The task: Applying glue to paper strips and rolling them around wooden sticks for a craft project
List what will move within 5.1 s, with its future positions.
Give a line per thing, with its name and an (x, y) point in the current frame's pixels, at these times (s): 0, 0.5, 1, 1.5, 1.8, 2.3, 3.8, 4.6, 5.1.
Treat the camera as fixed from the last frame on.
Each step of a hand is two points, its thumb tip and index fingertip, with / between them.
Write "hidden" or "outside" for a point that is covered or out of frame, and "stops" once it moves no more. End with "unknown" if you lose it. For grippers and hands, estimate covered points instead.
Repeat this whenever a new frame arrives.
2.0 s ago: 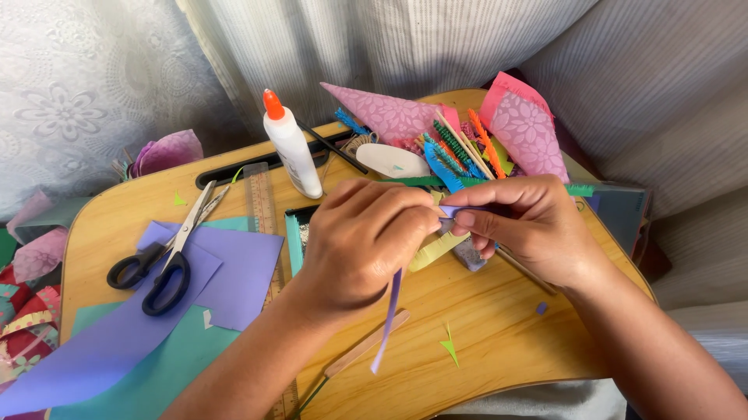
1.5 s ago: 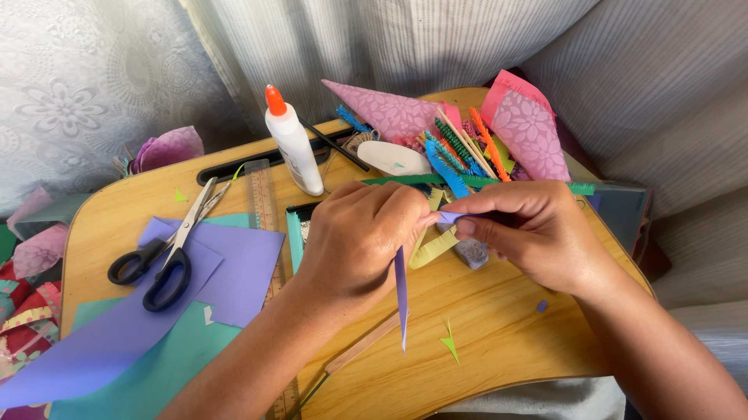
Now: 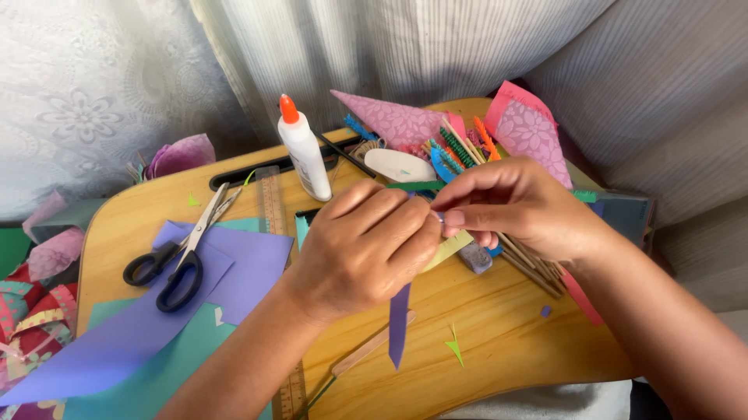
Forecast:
purple paper strip: (437, 218) (358, 202) (342, 199) (347, 201) (352, 201) (352, 207) (355, 207) (351, 210) (359, 210)
left hand: (439, 218)/(426, 227) (335, 207)/(335, 216) (325, 190)/(320, 201) (328, 193)/(319, 209) (329, 201)/(327, 212) (343, 204)/(349, 206) (335, 209)/(328, 219) (342, 210)/(347, 209) (335, 200)/(345, 213)
right hand: (447, 222)/(432, 210) (374, 207)/(371, 204) (374, 203)/(370, 205) (377, 208)/(374, 210) (365, 213)/(380, 209) (365, 210)/(378, 201) (370, 213)/(367, 209) (356, 208)/(364, 208) (377, 218)/(358, 209)

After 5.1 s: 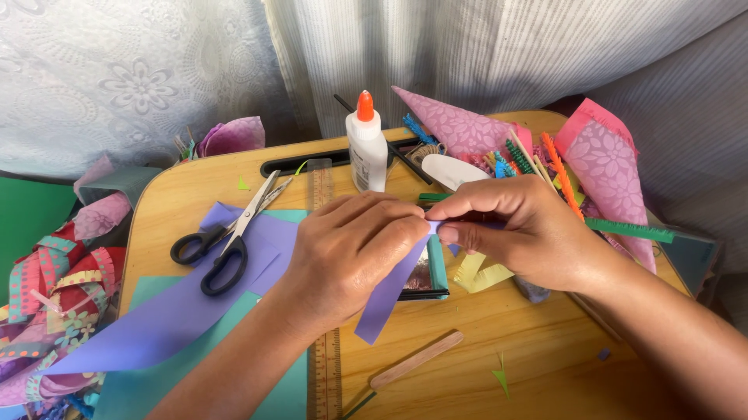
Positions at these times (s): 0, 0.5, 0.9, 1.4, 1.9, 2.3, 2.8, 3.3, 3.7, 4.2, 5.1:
purple paper strip: (430, 228) (431, 226) (429, 228) (421, 252) (426, 230) (429, 218) (439, 208) (458, 178) (492, 198) (515, 211) (522, 211)
black-handled scissors: (228, 237) (228, 237) (228, 237) (228, 237) (228, 237) (228, 237) (228, 237) (239, 226) (240, 234) (235, 226) (246, 208)
left hand: (413, 216)/(421, 230) (414, 225)/(411, 241) (412, 226)/(408, 241) (417, 230)/(433, 238) (388, 222)/(411, 185) (341, 183)/(348, 168) (256, 256)/(246, 258) (225, 262)/(211, 260) (235, 260)/(230, 251) (213, 257)/(202, 260) (272, 273)/(261, 218)
right hand: (443, 236)/(424, 224) (441, 231)/(431, 232) (441, 233)/(426, 231) (437, 240)/(429, 245) (439, 232)/(437, 236) (442, 218)/(442, 225) (452, 210)/(448, 212) (469, 187)/(463, 177) (503, 214)/(499, 210) (525, 224)/(523, 219) (532, 225)/(531, 222)

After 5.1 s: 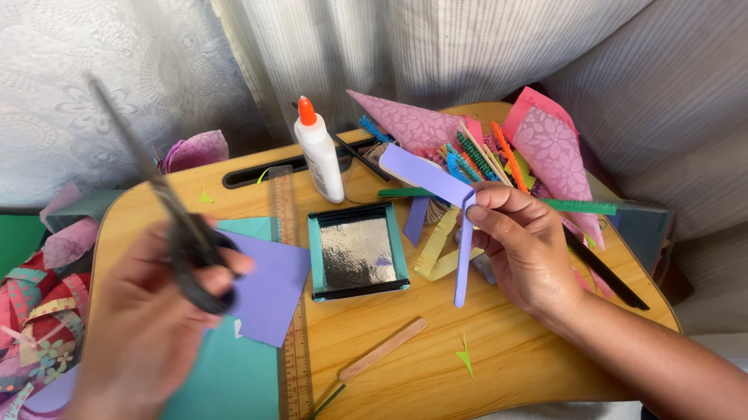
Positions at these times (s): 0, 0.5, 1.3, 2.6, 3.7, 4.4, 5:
purple paper strip: (466, 199) (488, 198) (483, 211) (502, 203) (430, 271) (404, 253) (404, 253)
black-handled scissors: (178, 219) (441, 301) (448, 285) (461, 264) (437, 328) stops
left hand: (225, 280)/(212, 229) (460, 359)/(436, 334) (465, 327)/(446, 303) (476, 296)/(461, 300) (394, 244)/(394, 261) (378, 244)/(378, 256) (389, 240)/(381, 252)
right hand: (477, 212)/(475, 209) (497, 208)/(497, 202) (489, 219)/(489, 212) (503, 174)/(503, 172) (418, 259)/(415, 260) (417, 258)/(400, 274) (414, 256)/(394, 259)

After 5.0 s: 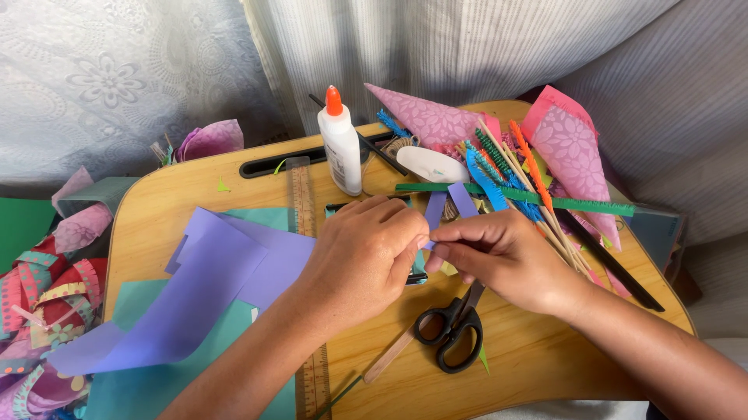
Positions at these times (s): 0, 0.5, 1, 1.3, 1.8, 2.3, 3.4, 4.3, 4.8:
purple paper strip: (429, 245) (460, 249) (468, 246) (469, 247) (471, 244) (479, 254) (487, 271) stops
white glue bottle with orange cap: (341, 145) (341, 145) (341, 145) (341, 137) (241, 98) (269, 98) (374, 119) (383, 127) (387, 124)
left hand: (415, 232)/(407, 243) (423, 225)/(433, 229) (339, 150)/(282, 103) (377, 171)/(317, 122) (237, 75)/(235, 89) (267, 134)/(232, 84) (399, 138)/(373, 123) (415, 148)/(392, 122) (424, 158)/(392, 132)
right hand: (437, 249)/(417, 251) (445, 243)/(437, 238) (450, 231)/(447, 224) (452, 227)/(444, 223) (454, 225)/(454, 221) (459, 234)/(457, 223) (463, 247)/(460, 238) stops

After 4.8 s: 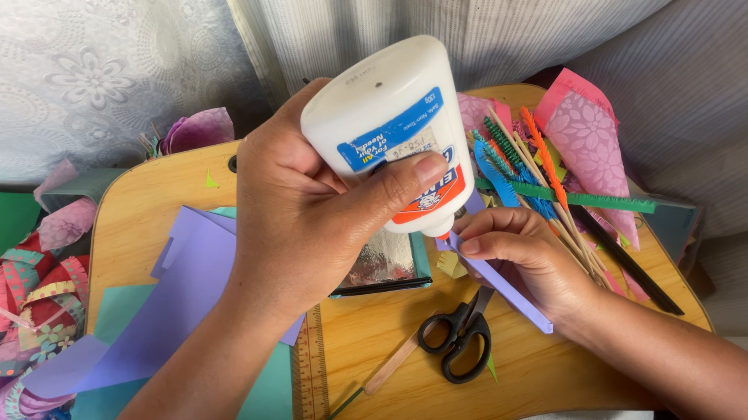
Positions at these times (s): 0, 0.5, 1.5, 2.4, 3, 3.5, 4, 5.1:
purple paper strip: (494, 278) (495, 279) (496, 271) (486, 262) (475, 265) (470, 268) (464, 251) (461, 247)
white glue bottle with orange cap: (394, 140) (388, 144) (297, 116) (321, 134) stops
left hand: (435, 164)/(396, 132) (439, 164)/(401, 136) (302, 148)/(318, 151) (367, 170)/(374, 171) (458, 251)/(450, 236) (457, 258)/(450, 246) (461, 257)/(455, 252) (459, 260)/(449, 257)

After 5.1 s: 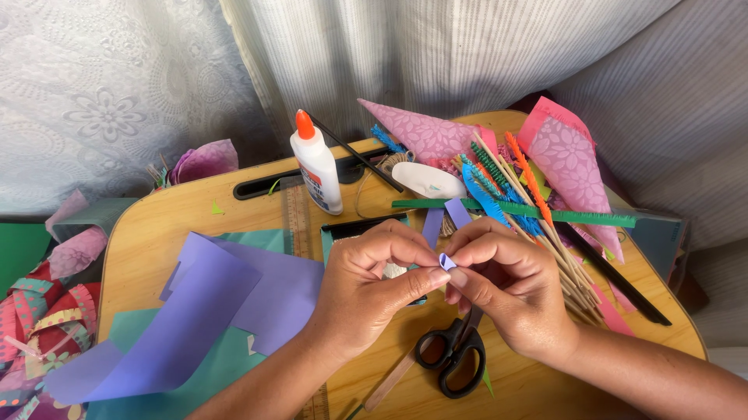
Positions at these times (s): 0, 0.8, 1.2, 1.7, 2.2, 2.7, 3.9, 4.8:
purple paper strip: (448, 262) (441, 267) (447, 263) (444, 269) (445, 269) (454, 284) (459, 298) (469, 304)
left hand: (446, 274)/(437, 272) (439, 270)/(428, 272) (441, 269)/(437, 266) (445, 273)/(434, 276) (447, 273)/(441, 271) (441, 266)/(435, 270) (438, 263)/(439, 262) (431, 257)/(449, 245)
right hand: (454, 273)/(455, 269) (446, 287)/(442, 281) (454, 273)/(450, 270) (453, 279)/(449, 276) (454, 278)/(450, 276) (446, 284)/(441, 271) (445, 280)/(439, 270) (453, 280)/(447, 261)

